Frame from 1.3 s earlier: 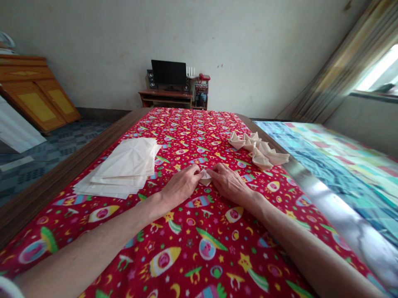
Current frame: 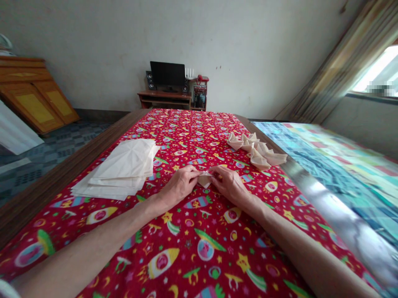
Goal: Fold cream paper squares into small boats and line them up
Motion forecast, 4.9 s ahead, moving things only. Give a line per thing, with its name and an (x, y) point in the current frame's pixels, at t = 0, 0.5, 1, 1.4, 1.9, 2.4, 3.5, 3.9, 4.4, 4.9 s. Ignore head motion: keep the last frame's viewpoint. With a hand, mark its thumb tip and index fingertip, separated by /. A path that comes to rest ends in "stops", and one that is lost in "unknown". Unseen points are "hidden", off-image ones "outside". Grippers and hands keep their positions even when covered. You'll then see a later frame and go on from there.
left hand: (198, 177)/(205, 175) (213, 187)/(214, 163) (203, 178)/(209, 176) (200, 178)/(206, 175) (199, 170)/(199, 171) (205, 172)/(200, 178) (201, 170)/(202, 168) (204, 171)/(200, 176) (204, 176)/(204, 167) (203, 187)/(205, 186)
right hand: (211, 177)/(209, 174) (213, 175)/(210, 172) (210, 177)/(210, 174) (210, 177)/(210, 183) (210, 176)/(208, 176) (208, 178)/(204, 177) (209, 178)/(207, 179) (212, 178)/(208, 179) (210, 181)/(209, 184) (212, 183)/(208, 183)

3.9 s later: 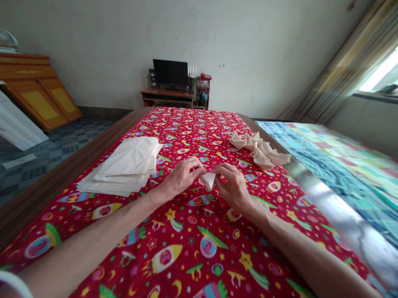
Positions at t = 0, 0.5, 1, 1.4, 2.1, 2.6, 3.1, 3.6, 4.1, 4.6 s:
cream folded paper boat: (208, 180) (207, 183) (209, 185) stops
left hand: (207, 169)/(203, 174) (207, 174)/(207, 166) (206, 185)/(208, 184) (207, 188)/(205, 189) (203, 188)/(202, 192) (202, 184)/(200, 188) (203, 186)/(200, 189) (205, 191)/(202, 193) (202, 186)/(198, 189) (203, 185)/(198, 188)
right hand: (215, 176)/(211, 178) (213, 180)/(211, 182) (215, 182)/(211, 182) (216, 185)/(212, 184) (215, 188)/(215, 191) (214, 187)/(219, 195) (216, 188)/(216, 193) (216, 190)/(212, 190) (215, 184)/(215, 187) (213, 184)/(214, 184)

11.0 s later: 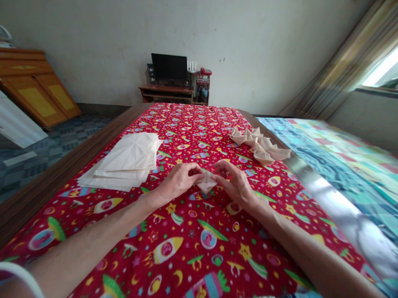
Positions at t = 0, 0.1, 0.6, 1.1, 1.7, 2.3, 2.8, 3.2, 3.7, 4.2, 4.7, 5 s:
cream folded paper boat: (206, 182) (208, 183) (209, 180) (209, 167) (208, 174) (211, 174) (209, 174) (205, 175) (210, 168) (208, 170) (211, 181) (211, 181)
left hand: (204, 175)/(203, 178) (206, 176)/(206, 177) (206, 170)/(206, 172) (193, 162)/(192, 165) (193, 171)/(201, 165) (210, 191)/(215, 180) (205, 189)/(211, 178) (193, 184)/(200, 177) (191, 173)/(197, 164) unknown
right hand: (212, 176)/(213, 171) (211, 176)/(211, 175) (212, 172)/(214, 178) (225, 162)/(225, 169) (223, 169)/(224, 173) (218, 178)/(211, 172) (214, 195)/(209, 176) (220, 184)/(213, 179) (219, 176)/(221, 176) (212, 187)/(213, 187) (215, 176)/(216, 181) (219, 178)/(222, 185)

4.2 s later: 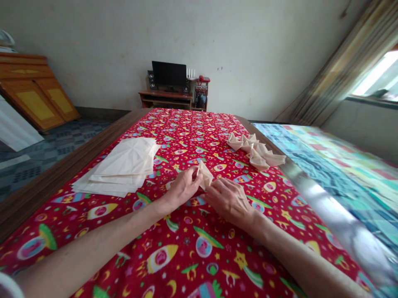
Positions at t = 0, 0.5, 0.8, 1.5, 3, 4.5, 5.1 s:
cream folded paper boat: (205, 175) (207, 187) (208, 187) (210, 185) (258, 153) (255, 157) (258, 158)
right hand: (208, 193)/(209, 193) (212, 182)/(213, 187) (216, 184)/(218, 191) (217, 183)/(218, 187) (267, 152)/(265, 155) (256, 155)/(260, 161) (218, 183)/(223, 189)

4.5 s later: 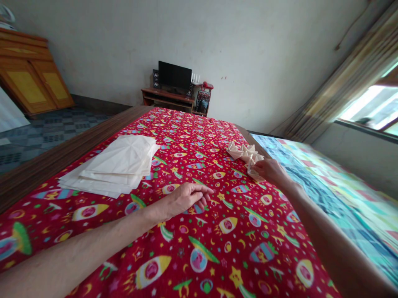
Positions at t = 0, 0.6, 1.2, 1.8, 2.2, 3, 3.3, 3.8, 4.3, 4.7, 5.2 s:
creased cream paper square: (124, 155) (124, 155) (129, 155) (181, 169) (197, 177) (200, 185) (202, 182) (201, 181) stops
left hand: (204, 195)/(212, 195) (190, 182)/(200, 181) (132, 168)/(135, 165) (180, 190)/(173, 191) (208, 210)/(202, 208) (181, 197)/(194, 193) (185, 194)/(188, 195) (186, 181)/(177, 188) (187, 182)/(191, 176) (198, 198)/(206, 186) (198, 195)/(205, 185)
right hand: (254, 166)/(257, 172) (217, 191)/(220, 198) (217, 191)/(220, 198) (217, 192)/(216, 191) (212, 202)/(207, 197) (221, 200)/(211, 197) (222, 194)/(223, 202) (217, 181)/(218, 187) (214, 179)/(216, 184) stops

